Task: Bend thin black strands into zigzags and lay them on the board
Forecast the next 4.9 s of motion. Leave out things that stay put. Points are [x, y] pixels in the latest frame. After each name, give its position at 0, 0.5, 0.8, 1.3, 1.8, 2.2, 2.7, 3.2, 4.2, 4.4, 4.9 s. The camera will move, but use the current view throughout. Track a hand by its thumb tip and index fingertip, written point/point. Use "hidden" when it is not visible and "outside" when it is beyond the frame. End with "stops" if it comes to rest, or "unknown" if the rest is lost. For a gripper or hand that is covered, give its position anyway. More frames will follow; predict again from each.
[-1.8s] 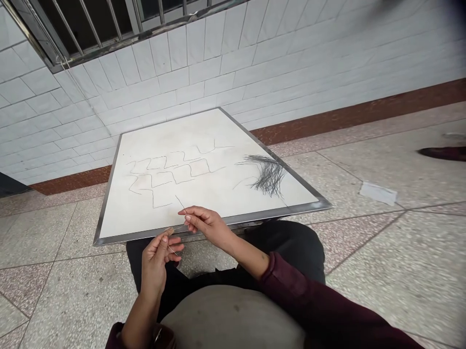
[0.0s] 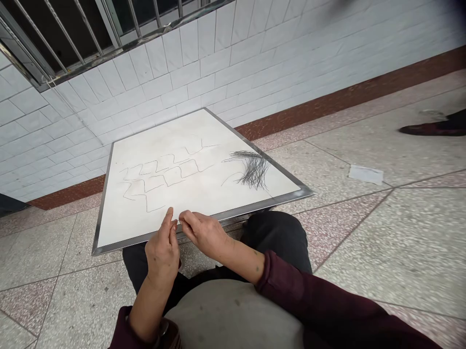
thin black strand: [178, 222] [179, 223] [178, 224] [176, 229] [175, 230] [174, 233] [178, 235] [177, 231] [177, 228] [178, 227] [180, 224]
left hand: [173, 228]/[171, 209] [176, 224]/[164, 208] [175, 223]/[162, 211] [172, 224]/[163, 213] [170, 225]/[159, 215] [169, 226]/[162, 216] [174, 229]/[167, 215] [171, 226]/[162, 211] [172, 225]/[166, 212] stops
right hand: [183, 221]/[181, 222] [181, 223]/[181, 220] [182, 226]/[177, 221] [180, 229]/[176, 226] [179, 230]/[178, 229] [178, 234]/[176, 236] [181, 238]/[178, 239] [182, 234]/[178, 229] [182, 230]/[180, 227] [183, 230]/[180, 227] [185, 223]/[184, 223]

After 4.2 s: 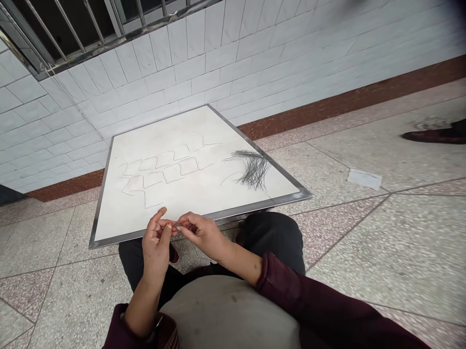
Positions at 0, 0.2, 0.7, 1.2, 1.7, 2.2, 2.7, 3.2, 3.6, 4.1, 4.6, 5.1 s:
thin black strand: [175, 225] [176, 224] [178, 221] [176, 216] [177, 221] [182, 225] [186, 221] [185, 207] [188, 214] [190, 217] [182, 224] [182, 227]
left hand: [170, 222]/[165, 209] [171, 222]/[166, 209] [172, 221]/[167, 206] [161, 218]/[155, 205] [171, 219]/[165, 208] [177, 223]/[167, 208] [184, 231]/[181, 219] [183, 233]/[177, 218] [187, 234]/[182, 222] [190, 237]/[190, 229] [183, 228]/[175, 214] [183, 229]/[176, 212]
right hand: [180, 227]/[178, 225] [181, 227]/[178, 224] [183, 221]/[182, 221] [186, 215]/[187, 217] [182, 222]/[181, 222] [183, 218]/[183, 219] [186, 209]/[187, 210] [190, 207]/[191, 210] [189, 207]/[187, 207] [190, 207]/[190, 212] [181, 221]/[180, 221] [180, 224]/[179, 225]

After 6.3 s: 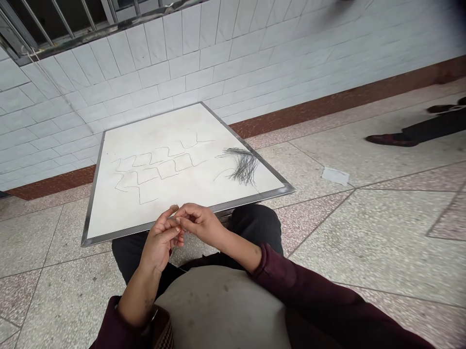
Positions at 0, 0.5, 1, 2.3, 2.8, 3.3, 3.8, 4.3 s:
thin black strand: [178, 222] [178, 219] [150, 205] [157, 205] [156, 209] [158, 207] [174, 207] [169, 206]
left hand: [181, 225]/[176, 207] [180, 221]/[174, 204] [152, 211]/[146, 200] [157, 219]/[158, 209] [162, 221]/[161, 212] [164, 223]/[160, 208] [172, 231]/[164, 209] [173, 233]/[166, 212]
right hand: [176, 219]/[177, 221] [175, 216]/[172, 213] [176, 235]/[169, 235] [171, 237]/[164, 237] [170, 238]/[167, 239] [173, 236]/[169, 235] [173, 222]/[173, 220] [172, 227]/[171, 222]

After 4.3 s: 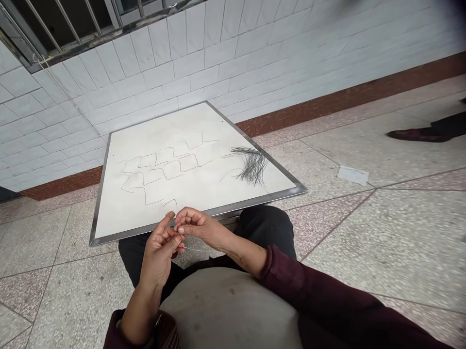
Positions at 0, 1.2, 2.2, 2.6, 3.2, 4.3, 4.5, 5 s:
thin black strand: [175, 207] [176, 211] [153, 216] [157, 214] [155, 216] [151, 217] [154, 217] [161, 212]
left hand: [180, 234]/[172, 213] [178, 233]/[171, 217] [172, 230]/[166, 216] [174, 235]/[172, 218] [173, 238]/[171, 220] [170, 237]/[166, 220] [173, 239]/[168, 218] [168, 240]/[170, 227]
right hand: [179, 228]/[177, 224] [185, 212]/[184, 217] [180, 235]/[172, 234] [181, 237]/[174, 240] [187, 236]/[177, 241] [197, 218]/[185, 216] [189, 243]/[181, 233] [181, 226]/[178, 224]

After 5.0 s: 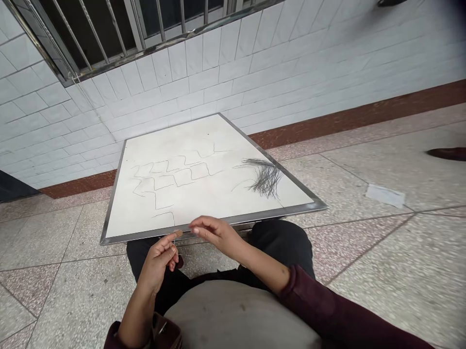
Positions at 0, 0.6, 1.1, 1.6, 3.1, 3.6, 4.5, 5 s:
thin black strand: [172, 215] [170, 221] [136, 207] hidden [149, 220] [162, 225] [167, 229] [169, 229]
left hand: [178, 243]/[180, 232] [180, 250]/[182, 237] [141, 222]/[141, 220] unknown
right hand: [192, 230]/[188, 229] [177, 218]/[174, 218] [199, 209]/[198, 210] [203, 206]/[202, 207] [163, 214]/[163, 218] [168, 224]/[164, 221] [170, 224]/[169, 227] [170, 224]/[171, 227]

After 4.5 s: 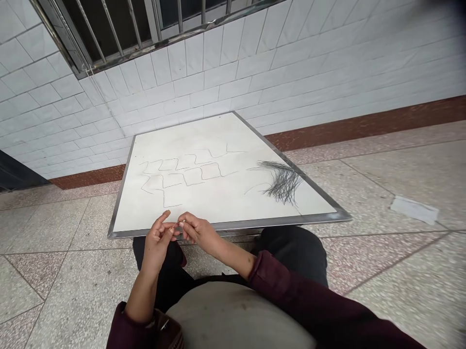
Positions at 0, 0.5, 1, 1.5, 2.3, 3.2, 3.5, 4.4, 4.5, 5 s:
thin black strand: [177, 228] [179, 229] [185, 234] [179, 219] [172, 223] [162, 217] [164, 210] [152, 204] stops
left hand: [174, 226]/[169, 211] [177, 227]/[177, 214] [163, 221]/[162, 213] [177, 226]/[167, 213] [189, 234]/[184, 217] [181, 237]/[178, 219] [175, 233]/[171, 220] [156, 216]/[149, 216] [155, 216]/[148, 216] [141, 210]/[139, 211]
right hand: [180, 223]/[179, 226] [180, 224]/[181, 226] [206, 224]/[200, 207] [194, 226]/[189, 226] [192, 229]/[188, 230] [194, 232]/[190, 232] [189, 234]/[187, 235] [182, 224]/[178, 226] [182, 225]/[178, 227] [183, 222]/[181, 224]

